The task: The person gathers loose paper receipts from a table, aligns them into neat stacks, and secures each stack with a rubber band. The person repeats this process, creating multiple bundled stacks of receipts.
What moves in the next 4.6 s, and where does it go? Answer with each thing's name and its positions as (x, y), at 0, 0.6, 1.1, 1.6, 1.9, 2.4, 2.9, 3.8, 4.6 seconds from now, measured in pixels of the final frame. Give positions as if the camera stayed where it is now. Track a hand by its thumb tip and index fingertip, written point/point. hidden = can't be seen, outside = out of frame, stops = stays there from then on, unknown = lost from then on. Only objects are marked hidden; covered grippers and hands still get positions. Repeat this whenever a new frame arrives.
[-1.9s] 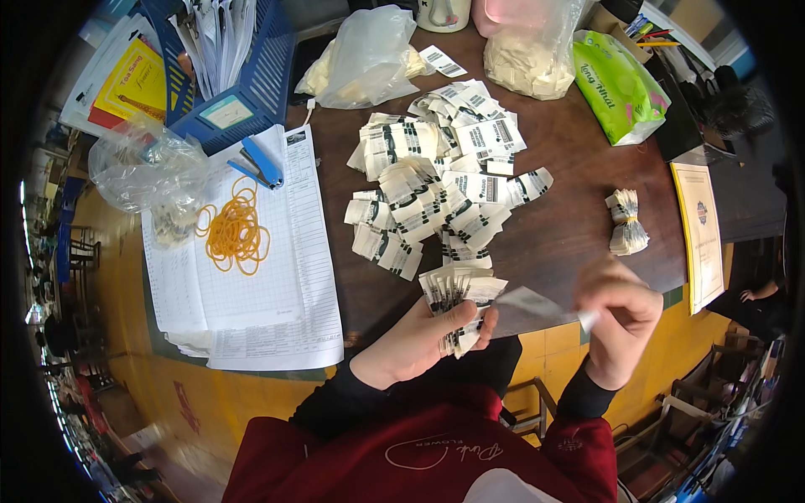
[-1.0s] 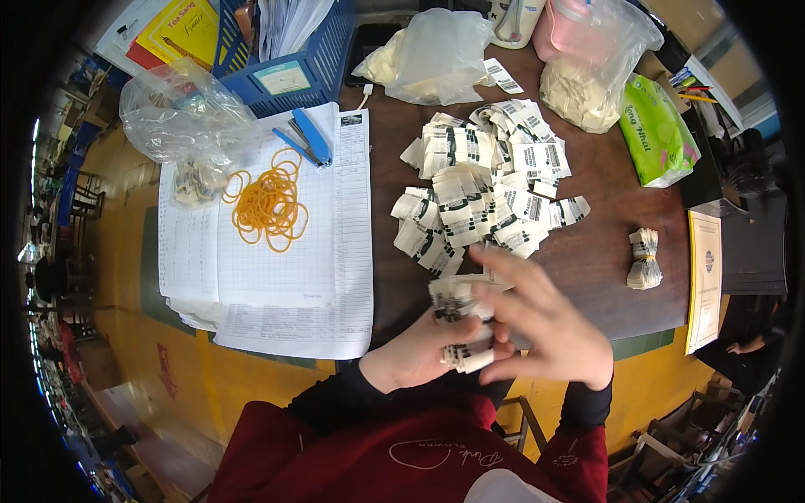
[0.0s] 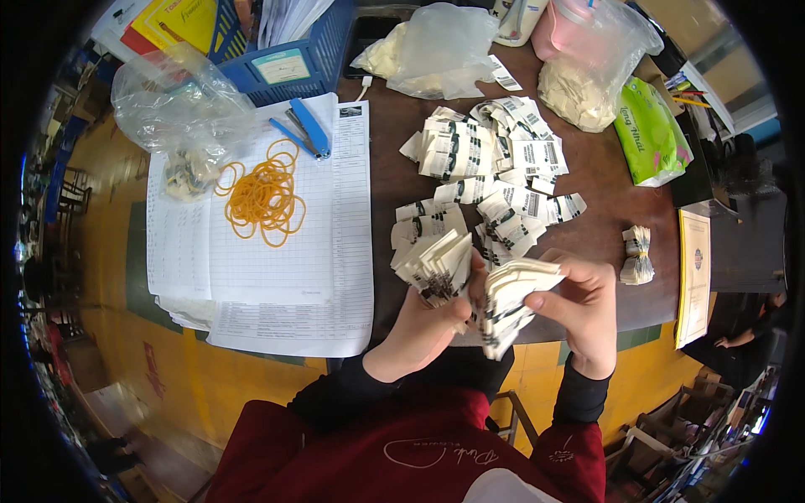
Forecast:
thick stack of white paper receipts: (436, 269) (471, 299) (474, 296) (480, 293) (478, 303) (482, 316) (490, 292) (529, 313) (534, 314)
left hand: (463, 307)/(471, 253) (497, 310)/(493, 272) (489, 298)/(498, 267) (493, 305)/(503, 266) (497, 320)/(500, 281) (485, 328)/(490, 293) (510, 311)/(516, 275) (541, 359)/(554, 307) (545, 359)/(548, 319)
right hand: (520, 302)/(527, 286) (515, 303)/(524, 292) (593, 276)/(593, 271) (502, 304)/(510, 290) (519, 298)/(525, 275) (547, 295)/(552, 290) (548, 321)/(549, 307) (533, 318)/(546, 261) (529, 327)/(537, 283)

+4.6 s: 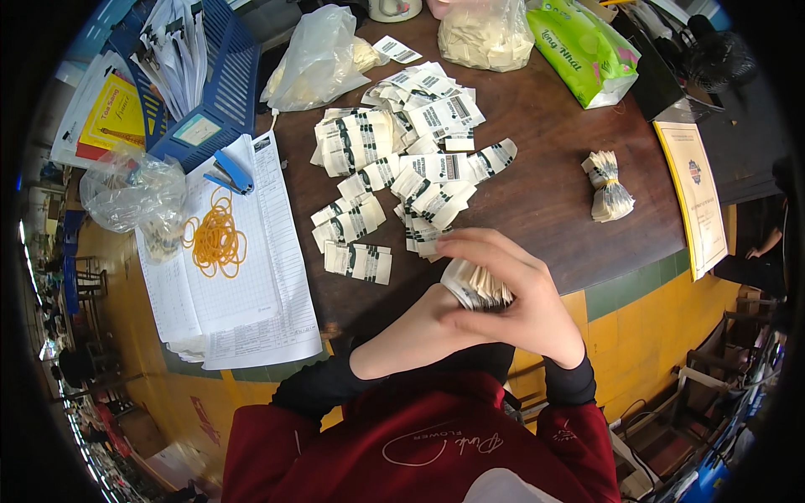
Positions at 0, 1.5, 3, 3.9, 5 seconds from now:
thick stack of white paper receipts: (475, 284) (412, 230) (418, 240) (423, 242) (429, 242)
left hand: (506, 331)/(505, 286) (437, 264)/(448, 232) (438, 276)/(433, 233) (450, 284)/(445, 247) (458, 292)/(446, 255)
right hand: (469, 300)/(457, 251) (457, 253)/(466, 233) (454, 256)/(455, 241) (454, 261)/(459, 247) (457, 265)/(461, 246)

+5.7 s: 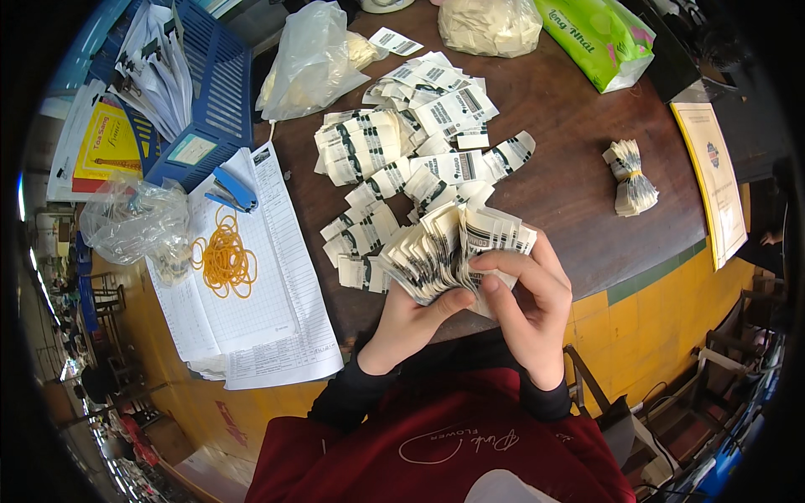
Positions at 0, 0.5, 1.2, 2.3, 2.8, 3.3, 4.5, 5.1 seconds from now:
thick stack of white paper receipts: (448, 253) (447, 254) (450, 259) (456, 263) (453, 263) (453, 264) (439, 259) (436, 272)
small stack of white paper receipts: hidden hidden hidden hidden hidden hidden (552, 254) (686, 202)
left hand: (465, 295)/(459, 256) (460, 291)/(455, 253) (482, 317)/(465, 258) (486, 327)/(466, 260) (486, 322)/(458, 254) (487, 327)/(462, 255) (471, 284)/(475, 253) (480, 308)/(481, 257)
right hand: (478, 279)/(481, 263) (475, 287)/(483, 270) (473, 287)/(482, 269) (472, 295)/(479, 277) (494, 272)/(498, 260) (470, 294)/(479, 274) (557, 273)/(585, 221) (684, 209)/(697, 171)

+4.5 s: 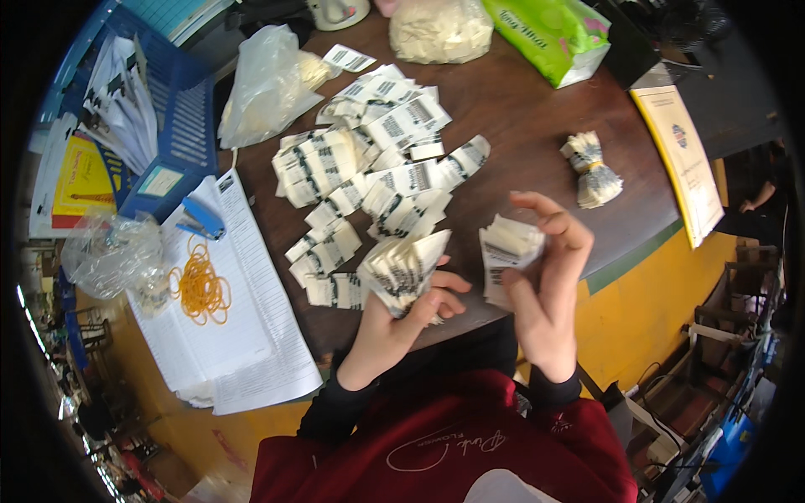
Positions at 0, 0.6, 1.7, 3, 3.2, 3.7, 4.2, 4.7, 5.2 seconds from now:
thick stack of white paper receipts: (402, 270) (401, 283) (410, 271) (388, 282) (385, 281) (391, 280) (394, 281) (400, 277) (407, 274)
small stack of white paper receipts: (508, 257) (649, 186) (635, 177) stops
left hand: (436, 292)/(439, 261) (447, 315)/(445, 264) (429, 298)/(432, 256) (404, 321)/(412, 265) (399, 326)/(405, 260) (408, 317)/(410, 259) (417, 310)/(412, 248) (420, 303)/(419, 255) (422, 306)/(421, 258)
right hand: (522, 273)/(542, 219) (651, 194)/(661, 154) (445, 293)/(471, 255) (416, 299)/(422, 286) (422, 292)/(422, 278) (418, 304)/(421, 277) (430, 294)/(436, 279) (432, 294)/(430, 271) (436, 287)/(438, 270)

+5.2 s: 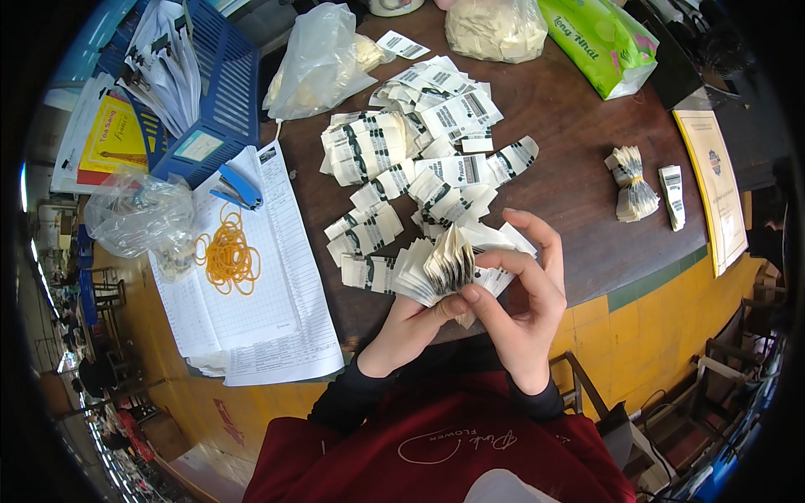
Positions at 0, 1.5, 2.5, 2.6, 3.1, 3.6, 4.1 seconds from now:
left hand: (458, 298)/(461, 250) (472, 309)/(471, 262) (484, 316)/(478, 262) (483, 315)/(478, 264) (478, 320)/(477, 269) (478, 303)/(477, 257) (471, 295)/(478, 255)
right hand: (475, 280)/(479, 263) (473, 286)/(479, 264) (489, 280)/(488, 266) (484, 283)/(484, 268) (471, 297)/(479, 275) (489, 277)/(497, 231) (538, 245)/(518, 214)

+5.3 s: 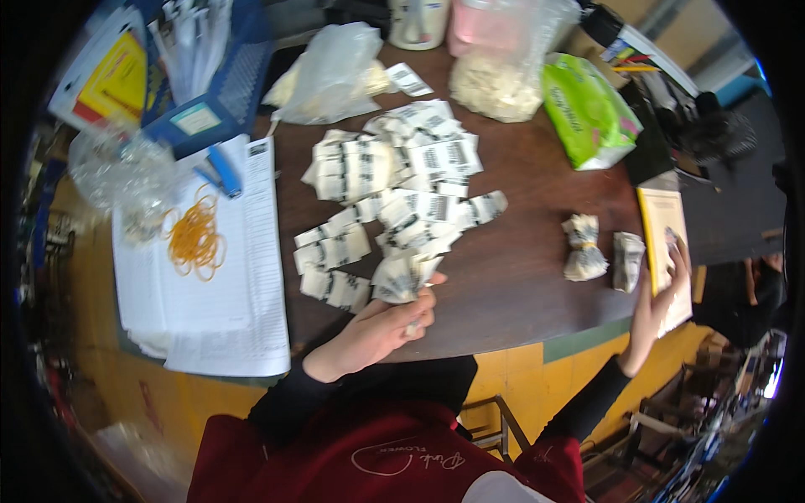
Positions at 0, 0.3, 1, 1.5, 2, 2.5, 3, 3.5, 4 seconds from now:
thick stack of white paper receipts: (402, 279) (411, 278) (403, 286) (403, 285) (403, 287) (405, 289) (409, 293) (399, 310) (427, 279)
thin stack of white paper receipts: hidden hidden hidden hidden hidden hidden hidden (448, 295) (625, 300)
left hand: (419, 305)/(440, 278) (425, 309)/(441, 275) (406, 313)/(419, 278) (410, 311)/(424, 286) (413, 315)/(429, 292) (415, 321)/(432, 287) (417, 329)/(432, 293) (427, 324)/(427, 273) (435, 293)/(424, 274)
right hand: (650, 266)/(674, 245) (452, 316)/(465, 295) (425, 300)/(431, 283) (420, 303)/(429, 286) (423, 302)/(432, 288) (428, 303)/(439, 291) (419, 313)/(434, 291) (440, 309)/(471, 281) (632, 305)/(666, 289)

